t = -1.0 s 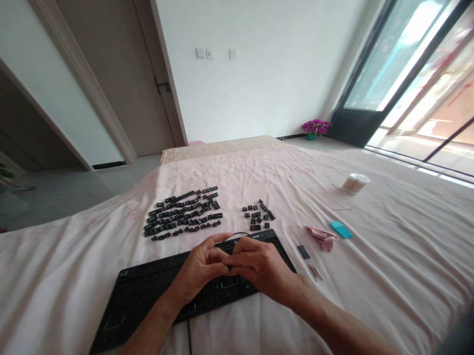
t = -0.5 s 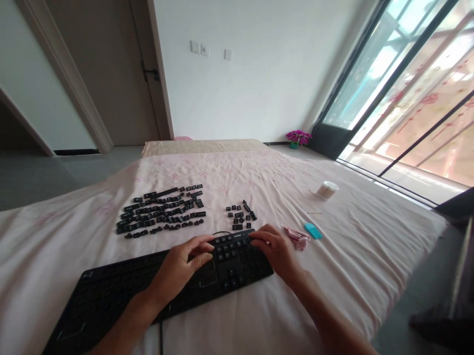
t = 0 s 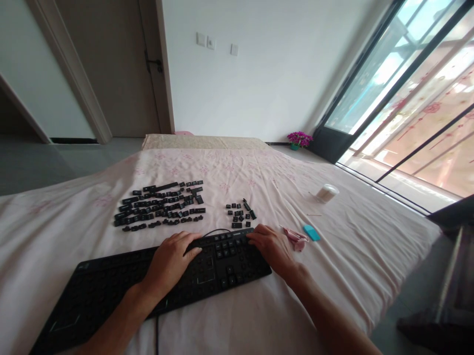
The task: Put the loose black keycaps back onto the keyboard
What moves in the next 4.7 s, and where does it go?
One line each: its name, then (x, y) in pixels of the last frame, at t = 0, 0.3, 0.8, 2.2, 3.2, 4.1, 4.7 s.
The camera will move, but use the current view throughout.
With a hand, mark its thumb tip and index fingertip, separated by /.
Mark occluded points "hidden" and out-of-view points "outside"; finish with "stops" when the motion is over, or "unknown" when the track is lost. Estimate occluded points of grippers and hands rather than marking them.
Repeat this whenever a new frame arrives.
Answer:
small black keycap: (244, 201) (244, 201) (244, 201) (206, 221) (197, 228) (198, 235) (197, 236)
left hand: (199, 247)/(203, 237) (199, 247)/(203, 237) (198, 247)/(203, 239) (196, 226)/(195, 222) (195, 230)/(189, 225) (193, 239)/(193, 228) (190, 239)/(196, 230)
right hand: (251, 239)/(246, 238) (250, 242)/(248, 243) (254, 257)/(246, 239) (210, 222)/(200, 220) (201, 232)/(192, 226) (200, 237)/(195, 229) (199, 239)/(196, 233)

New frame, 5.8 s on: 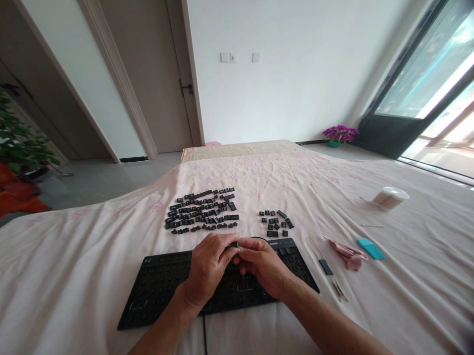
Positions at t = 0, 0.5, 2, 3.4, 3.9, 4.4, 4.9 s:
small black keycap: (236, 245) (240, 241) (294, 247) (290, 250) stops
small black keycap: (261, 213) (261, 213) (261, 213) (263, 208) (243, 219) (229, 237) (244, 251)
left hand: (234, 248)/(238, 237) (234, 242)/(229, 233) (234, 252)/(234, 249) (232, 252)/(233, 249) (226, 233)/(228, 233) (229, 237)/(226, 237) (244, 251)/(244, 251)
right hand: (237, 250)/(229, 245) (242, 243)/(239, 236) (297, 251)/(292, 251) (265, 211)/(262, 208) (242, 219)/(238, 217) (232, 236)/(222, 230) (249, 254)/(244, 253)

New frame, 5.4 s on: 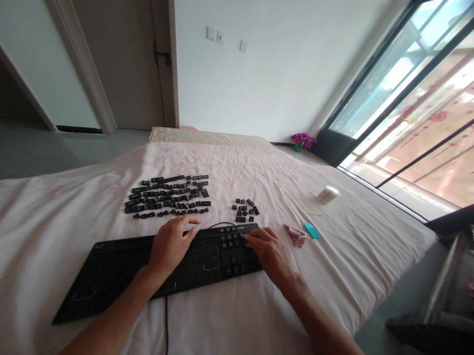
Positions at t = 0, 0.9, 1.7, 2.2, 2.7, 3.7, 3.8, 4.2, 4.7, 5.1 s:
small black keycap: (238, 201) (238, 201) (238, 201) (238, 201) (238, 201) (235, 198) (238, 205) (249, 239) stops
right hand: (249, 244)/(242, 237) (246, 247)/(241, 240) (267, 259)/(241, 238) (263, 258)/(243, 245) (252, 205)/(246, 202) (236, 200)/(235, 199) (239, 206)/(237, 203) (252, 243)/(246, 238) (252, 242)/(247, 242) (258, 249)/(246, 237)

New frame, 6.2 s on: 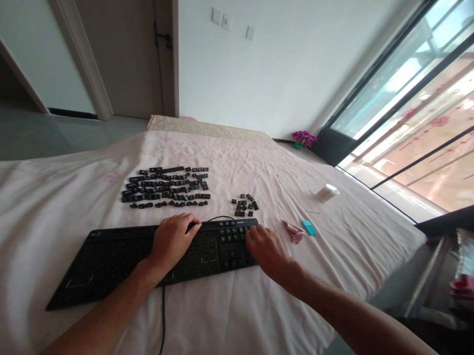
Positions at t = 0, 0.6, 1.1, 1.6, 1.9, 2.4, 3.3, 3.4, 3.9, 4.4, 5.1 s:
small black keycap: (243, 196) (243, 196) (243, 196) (243, 196) (243, 195) (242, 192) (254, 232) (253, 233) (254, 230) (254, 228) hidden
right hand: (254, 240)/(250, 245) (254, 242)/(246, 234) (259, 249)/(246, 234) (255, 199)/(249, 197) (245, 193)/(243, 194) (242, 194)/(240, 194) (256, 236)/(251, 233) (256, 235)/(250, 233) (257, 238)/(250, 232) (266, 249)/(250, 232) (252, 196)/(250, 195)

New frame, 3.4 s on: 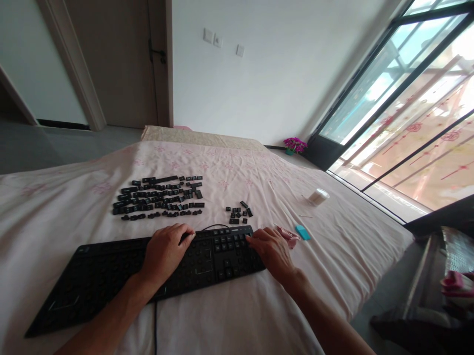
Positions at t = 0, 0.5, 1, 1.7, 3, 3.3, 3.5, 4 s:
long black keycap: (244, 205) (244, 205) (244, 205) (243, 202) (249, 202) (260, 238) (260, 242) (259, 247)
right hand: (250, 242)/(244, 240) (251, 246)/(245, 239) (260, 256)/(244, 239) (246, 203)/(244, 201) (250, 206)/(248, 199) (262, 242)/(259, 235) (263, 246)/(257, 239) (262, 254)/(254, 240)

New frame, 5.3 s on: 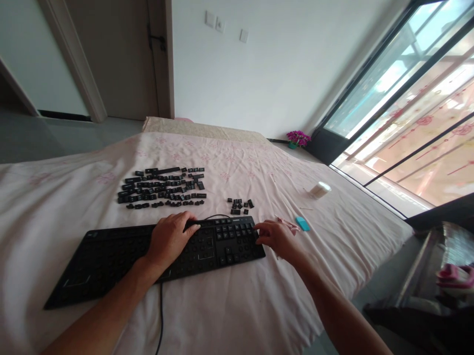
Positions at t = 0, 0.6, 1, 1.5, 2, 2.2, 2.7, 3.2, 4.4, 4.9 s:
small black keycap: (230, 200) (230, 200) (230, 200) (230, 200) (228, 199) (221, 198) (221, 197) (227, 198) (224, 196) (240, 236)
left hand: (197, 226)/(194, 222) (198, 226)/(195, 223) (201, 225)/(197, 223) (201, 224)/(198, 222) (199, 226)/(195, 223) (199, 226)/(195, 222) (199, 225)/(195, 222) (206, 214)/(203, 219) (228, 193)/(224, 197) (188, 219)/(188, 217)
right hand: (259, 239)/(253, 229) (271, 254)/(252, 233) (273, 228)/(259, 222) (250, 198)/(244, 195) (227, 200)/(227, 198) (225, 199)/(219, 198) (224, 201)/(217, 197) (253, 198)/(248, 195) (225, 196)/(221, 196) (243, 238)/(239, 235)

